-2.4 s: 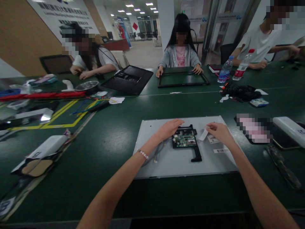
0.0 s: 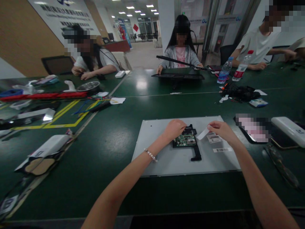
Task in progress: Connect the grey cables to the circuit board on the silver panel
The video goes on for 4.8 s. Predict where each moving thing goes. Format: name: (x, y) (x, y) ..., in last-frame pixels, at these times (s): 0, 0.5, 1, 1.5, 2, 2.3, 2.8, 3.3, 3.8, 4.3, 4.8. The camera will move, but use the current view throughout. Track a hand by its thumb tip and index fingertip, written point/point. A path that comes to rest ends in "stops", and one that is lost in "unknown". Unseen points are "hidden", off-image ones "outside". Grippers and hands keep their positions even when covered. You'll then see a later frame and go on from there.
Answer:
silver display panel: (187, 146) (187, 146) (187, 146) (187, 146) (187, 146) (187, 146) (187, 146) (187, 146) (188, 146) (185, 146) (171, 146)
long white tape strip: (203, 134) (204, 133) (178, 142) (158, 151) (155, 150) (154, 150) (158, 152) stops
left hand: (185, 127)/(186, 128) (182, 126)/(184, 125) (160, 153)/(161, 146) (154, 162)/(156, 151) (161, 161)/(163, 151) (161, 160)/(163, 151) (162, 158)/(163, 151) (172, 158)/(172, 148) (224, 180)/(221, 164) (238, 188)/(233, 170) (223, 184)/(217, 167)
right hand: (208, 127)/(208, 128) (209, 127)/(208, 126) (188, 141)/(187, 140) (165, 159)/(162, 153) (167, 164)/(161, 156) (169, 174)/(163, 161) (211, 154)/(206, 145) (235, 141)/(232, 134) (234, 141)/(231, 133) (231, 141)/(229, 133) (216, 149)/(212, 139)

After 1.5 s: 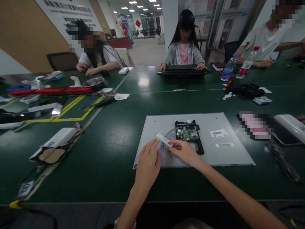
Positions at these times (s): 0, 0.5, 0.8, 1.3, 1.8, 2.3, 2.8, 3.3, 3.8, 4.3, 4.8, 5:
silver display panel: (190, 140) (190, 140) (190, 140) (190, 140) (190, 140) (190, 140) (188, 140) (174, 139) (158, 139) (148, 139) (138, 138) (133, 137)
left hand: (160, 151)/(161, 141) (166, 151)/(168, 143) (165, 151)/(167, 143) (167, 149)/(167, 142) (176, 148)/(176, 139) (225, 169)/(223, 155) (239, 177)/(235, 160) (224, 173)/(219, 158) (199, 169)/(196, 156) (183, 165)/(183, 154) (169, 162)/(169, 151) (163, 161)/(164, 150)
right hand: (170, 150)/(166, 144) (171, 154)/(166, 147) (173, 163)/(168, 151) (214, 145)/(209, 137) (238, 134)/(234, 128) (236, 135)/(234, 128) (233, 135)/(232, 128) (218, 142)/(215, 132) (198, 149)/(192, 139) (183, 151)/(178, 140) (169, 149)/(166, 138) (163, 149)/(161, 138)

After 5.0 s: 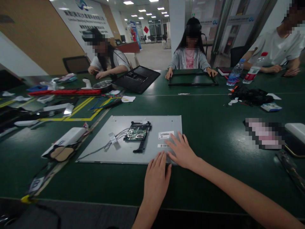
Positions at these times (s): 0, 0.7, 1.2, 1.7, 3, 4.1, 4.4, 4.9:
silver display panel: (139, 139) (133, 139) (133, 139) (133, 139) (133, 139) (133, 139) (135, 142) (144, 146)
green circuit board in black bracket: (138, 132) (130, 131) (125, 123) stops
long white tape strip: (113, 138) (113, 138) (113, 138) hidden (126, 109) stops
left hand: (168, 165)/(168, 154) (138, 141)/(135, 132) (131, 128)/(128, 123) (112, 129)/(107, 124) (125, 113)/(128, 111) (100, 125)/(100, 124) (97, 128)/(98, 128) (99, 132)/(103, 130)
right hand: (168, 153)/(166, 141) (158, 151)/(157, 141) (158, 151)/(157, 141) (158, 151)/(157, 141) (158, 149)/(157, 139) (162, 156)/(159, 143) (174, 138)/(176, 127) (198, 138)/(196, 127)

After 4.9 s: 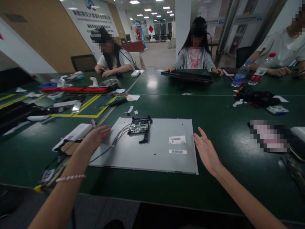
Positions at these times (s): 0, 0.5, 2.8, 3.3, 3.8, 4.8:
silver display panel: (150, 144) (167, 146) (198, 146) stops
green circuit board in black bracket: (140, 127) (140, 127) (140, 127) (182, 128) (185, 129) (195, 136)
left hand: (106, 128)/(110, 126) (122, 131)/(125, 129) (157, 136)/(157, 130) (178, 133)/(174, 118) (182, 136)/(179, 118) (186, 145)/(187, 125)
right hand: (202, 138)/(200, 127) (225, 138)/(221, 130) unknown

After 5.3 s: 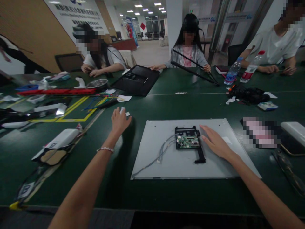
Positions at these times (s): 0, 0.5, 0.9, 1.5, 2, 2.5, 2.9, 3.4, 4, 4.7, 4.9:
long white tape strip: (122, 110) (122, 110) (123, 115) (123, 122) (124, 123) stops
small white tape piece: (128, 114) (128, 114) (130, 118) (131, 126) (133, 126) (160, 126) (184, 127) (196, 128) hidden hidden hidden
left hand: (133, 117)/(127, 109) (132, 116)/(128, 113) (133, 120)/(130, 117) (134, 127)/(129, 129) (133, 127)/(131, 127) (137, 124)/(137, 126) (180, 127)/(179, 128) (193, 132)/(191, 133) (193, 130)/(196, 129) stops
right hand: (203, 138)/(200, 126) (203, 138)/(200, 126) (195, 146)/(193, 128) (198, 151)/(196, 130) (198, 150)/(196, 129) (201, 145)/(200, 128) (199, 151)/(198, 128) (199, 149)/(198, 127) unknown

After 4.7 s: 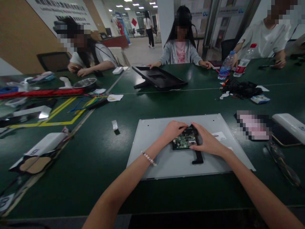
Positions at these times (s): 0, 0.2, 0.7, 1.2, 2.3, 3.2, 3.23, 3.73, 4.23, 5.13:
long white tape strip: (115, 125) (115, 125) (115, 125) (115, 125) (115, 125) (115, 125) (115, 125) (112, 128) (112, 128) (159, 153)
left hand: (186, 128)/(189, 127) (185, 128)/(189, 127) (185, 128)/(189, 127) (186, 129)/(189, 129) (184, 125)/(188, 123) (132, 128)/(136, 126) (128, 127)/(133, 125) (110, 128)/(113, 123) (111, 129)/(112, 126) (154, 152)/(158, 149)
right hand: (191, 147)/(191, 123) (191, 147)/(191, 123) (192, 147)/(191, 124) (192, 148)/(192, 124) (194, 149)/(193, 126) (188, 131)/(185, 131) (188, 132)/(184, 130) (187, 132)/(184, 132) (191, 133)/(188, 129) (167, 187)/(159, 170)

